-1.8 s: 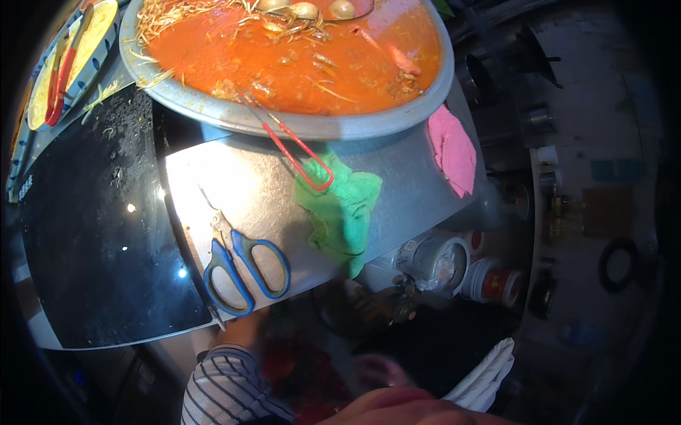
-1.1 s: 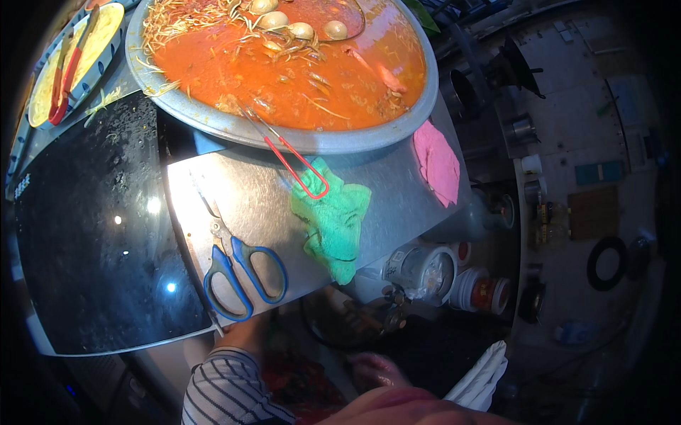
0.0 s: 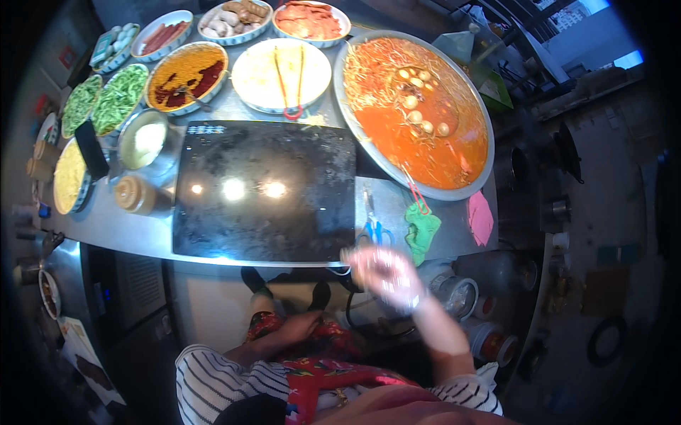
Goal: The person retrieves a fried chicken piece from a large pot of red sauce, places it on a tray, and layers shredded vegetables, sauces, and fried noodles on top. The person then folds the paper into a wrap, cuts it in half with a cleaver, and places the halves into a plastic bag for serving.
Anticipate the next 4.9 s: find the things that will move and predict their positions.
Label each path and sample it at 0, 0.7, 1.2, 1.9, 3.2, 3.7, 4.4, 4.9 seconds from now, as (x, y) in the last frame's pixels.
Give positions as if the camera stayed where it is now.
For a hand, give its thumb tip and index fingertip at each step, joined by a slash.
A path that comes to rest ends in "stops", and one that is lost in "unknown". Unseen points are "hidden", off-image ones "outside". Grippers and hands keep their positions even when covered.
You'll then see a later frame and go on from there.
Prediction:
red-handled metal tongs: (291, 85) (352, 57) (481, 178) (488, 151) (465, 147) (481, 157) (467, 173) (482, 157)
sauce-soaked chicken fillet: (464, 163) (464, 163) (463, 163) (462, 141) (451, 171) (451, 171) (437, 167) (446, 131)
left hand: (319, 322)/(324, 311) (211, 324)/(210, 321) (225, 325)/(221, 322) (233, 331)/(224, 326) (234, 343)/(225, 335) (232, 333)/(224, 321) (231, 340)/(221, 329) (234, 333)/(226, 324)
right hand: (354, 273)/(347, 255) (337, 99)/(348, 75) (497, 189)/(494, 182) (508, 164)/(504, 160) (470, 148)/(469, 146) (493, 170)/(492, 165) (472, 181)/(477, 184) (489, 178)/(491, 162)

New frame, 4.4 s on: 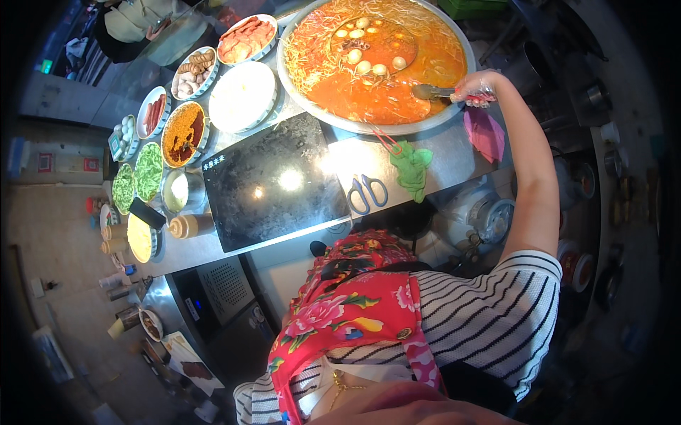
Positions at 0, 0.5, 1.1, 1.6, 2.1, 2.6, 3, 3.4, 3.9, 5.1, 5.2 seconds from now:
red-handled metal tongs: (445, 93) (438, 76) (418, 76) (412, 92) (397, 87) (387, 90) (378, 61) (118, 198) (117, 127) (165, 54) (207, 32)
sauce-soaked chicken fillet: (421, 99) (407, 63) (402, 54) (398, 74) (389, 70) (384, 69) (388, 34) (248, 78) (239, 101) stops
flat orange marinated chicken slice: hidden hidden hidden hidden hidden hidden hidden hidden (233, 46) (268, 8) outside
left hand: (305, 310)/(297, 303) (305, 303)/(299, 297) (301, 303)/(297, 301) (300, 302)/(298, 302) (300, 301)/(298, 299) (304, 304)/(301, 303) (307, 299)/(304, 297) (302, 299)/(299, 297) (298, 327)/(302, 329) (294, 299)/(297, 299) (290, 296)/(292, 295)
right hand: (455, 99)/(463, 100) (466, 90)/(463, 73) (452, 92)/(452, 69) (451, 101)/(449, 80) (438, 89)/(435, 71) (437, 86)/(434, 69) (441, 67)/(439, 46) (302, 73)/(301, 59) (254, 46)/(270, 46) (321, 22)/(326, 15) (352, 21)/(358, 13)

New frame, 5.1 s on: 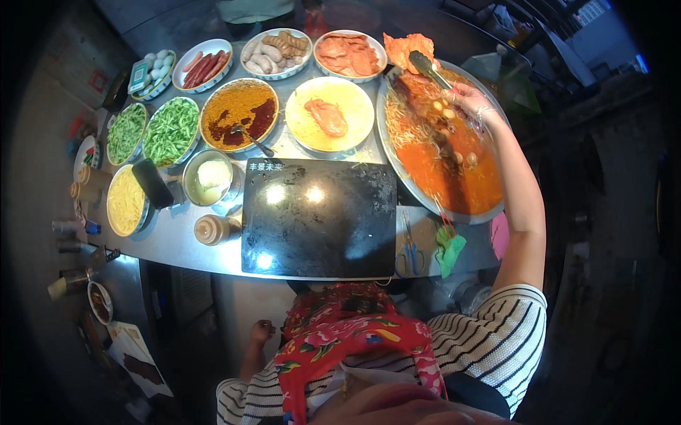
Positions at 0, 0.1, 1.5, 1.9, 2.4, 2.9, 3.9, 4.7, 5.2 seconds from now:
red-handled metal tongs: (436, 76) (463, 93) (366, 102) (340, 105) (337, 118) stops
sauce-soaked chicken fillet: (327, 117) (327, 117) (327, 117) (327, 117) (320, 102) (345, 111) (140, 361) (136, 365) (134, 368)
flat orange marinated chicken slice: (408, 50) (438, 64) (501, 186) hidden hidden hidden hidden hidden hidden
left hand: (269, 322)/(270, 322) (266, 318)/(267, 317) (275, 320)/(276, 317) (296, 350)/(295, 350) (266, 322)/(268, 319) (251, 336)/(256, 340) (246, 393)/(247, 391) (120, 370)/(109, 362) (147, 367)/(134, 353)
right hand: (444, 97)/(443, 89) (469, 114)/(469, 105) (374, 118)/(382, 104) (340, 114)/(352, 101) (336, 100)/(335, 95) (347, 98)/(346, 92) (139, 358)/(135, 356) (125, 357)/(123, 353) (121, 309)/(108, 290)

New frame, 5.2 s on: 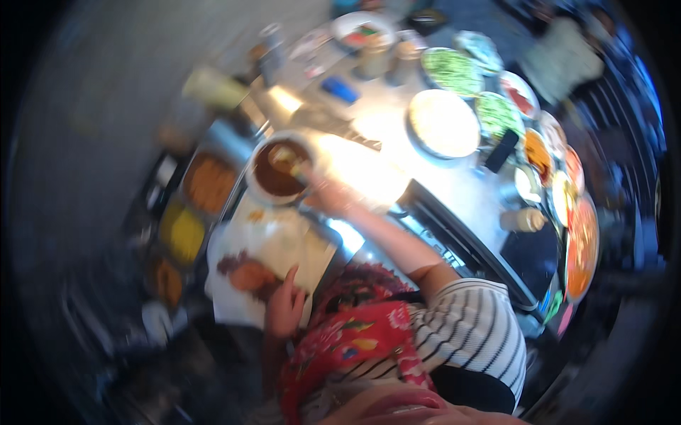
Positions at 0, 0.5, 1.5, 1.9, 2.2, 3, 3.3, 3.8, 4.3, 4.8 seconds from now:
gold sauce spoon: (291, 164) (285, 162) (288, 159) (290, 161) (286, 169) (291, 161) (290, 169) (303, 176) (287, 253) (292, 291)
left hand: (303, 290)/(296, 263) (305, 297)/(300, 274) (304, 301)/(300, 285) (300, 310)/(294, 294) (304, 313)/(300, 297) (304, 316)/(302, 302) (300, 316)/(296, 302) (303, 311)/(301, 297) (299, 323)/(295, 310) (304, 334)/(299, 322)
right hand: (309, 198)/(308, 163) (300, 171)/(302, 169) (309, 169)/(309, 166) (313, 160)/(313, 163) (299, 174)/(301, 172) (316, 165)/(315, 170) (311, 171)/(310, 178) (329, 179)/(328, 186) (310, 249)/(308, 246) (318, 289)/(310, 281)

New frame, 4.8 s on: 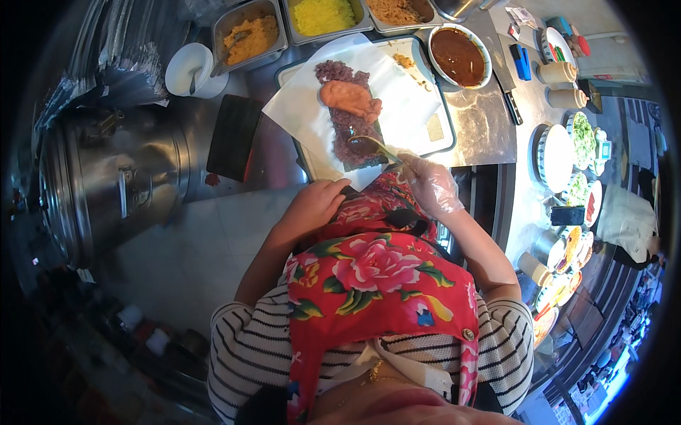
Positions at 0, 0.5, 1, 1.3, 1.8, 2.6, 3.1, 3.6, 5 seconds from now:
sauce-soaked chicken fillet: (349, 99) (349, 99) (349, 99) (349, 99) (345, 97) (351, 108) (355, 106) (351, 113) (355, 103)
gold sauce spoon: (377, 148) (359, 78) (424, 62) (466, 62) stops
small metal spoon: (229, 51) (229, 51) (229, 51) (229, 51) (267, 72) (339, 118) (345, 117) (347, 123) (350, 114)
left hand: (343, 198)/(348, 182) (346, 195)/(350, 180) (343, 191)/(346, 176) (265, 93)/(266, 85) (227, 44)/(226, 45) (325, 143)/(326, 122) (332, 139)/(332, 119) (335, 142)/(334, 127) (341, 127)/(339, 121)
right hand: (410, 167)/(404, 154) (379, 87)/(375, 83) (455, 86)/(448, 84) (484, 75)/(480, 73) (365, 106)/(373, 100) (363, 107)/(362, 103) (338, 89)/(335, 82) (363, 111)/(366, 104) (380, 103)/(371, 96)

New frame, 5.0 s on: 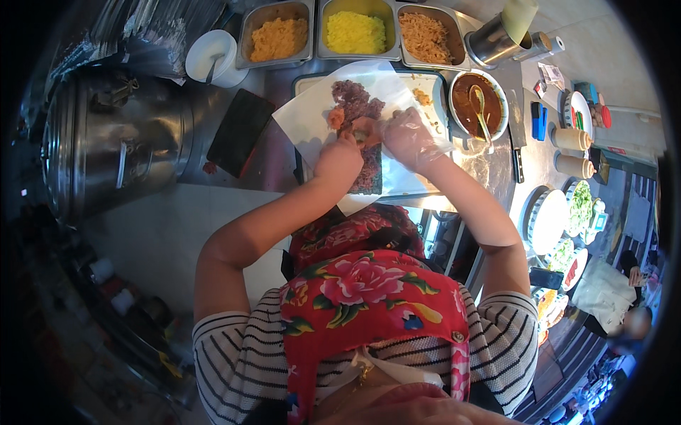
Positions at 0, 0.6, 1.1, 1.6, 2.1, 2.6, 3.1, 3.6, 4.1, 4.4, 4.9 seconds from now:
sauce-soaked chicken fillet: (363, 131) (358, 126) (365, 137) (363, 138) (361, 132) (359, 137) (358, 131) (356, 131) (354, 131) (354, 129) (349, 133)
small metal spoon: (356, 138) (341, 143) (344, 135) (348, 133) (353, 139) (354, 142) (348, 149) (347, 153) (353, 148) stops
left hand: (344, 148)/(344, 142) (317, 175)/(323, 151) (337, 160)/(342, 140) (331, 156)/(335, 134) (330, 164)/(331, 146) (339, 160)/(341, 144) (327, 170)/(333, 152) (322, 177)/(331, 153) (332, 167)/(337, 144) (335, 167)/(337, 153) (339, 164)/(338, 160)
right hand: (388, 134)/(381, 125) (369, 134)/(355, 118) (353, 123)/(354, 115) (366, 125)/(361, 122) (369, 111)/(371, 103) (363, 121)/(366, 120) (372, 158)/(366, 146) (362, 142)/(353, 127) (367, 136)/(359, 125) (362, 140)/(355, 131) (357, 119)/(350, 112)

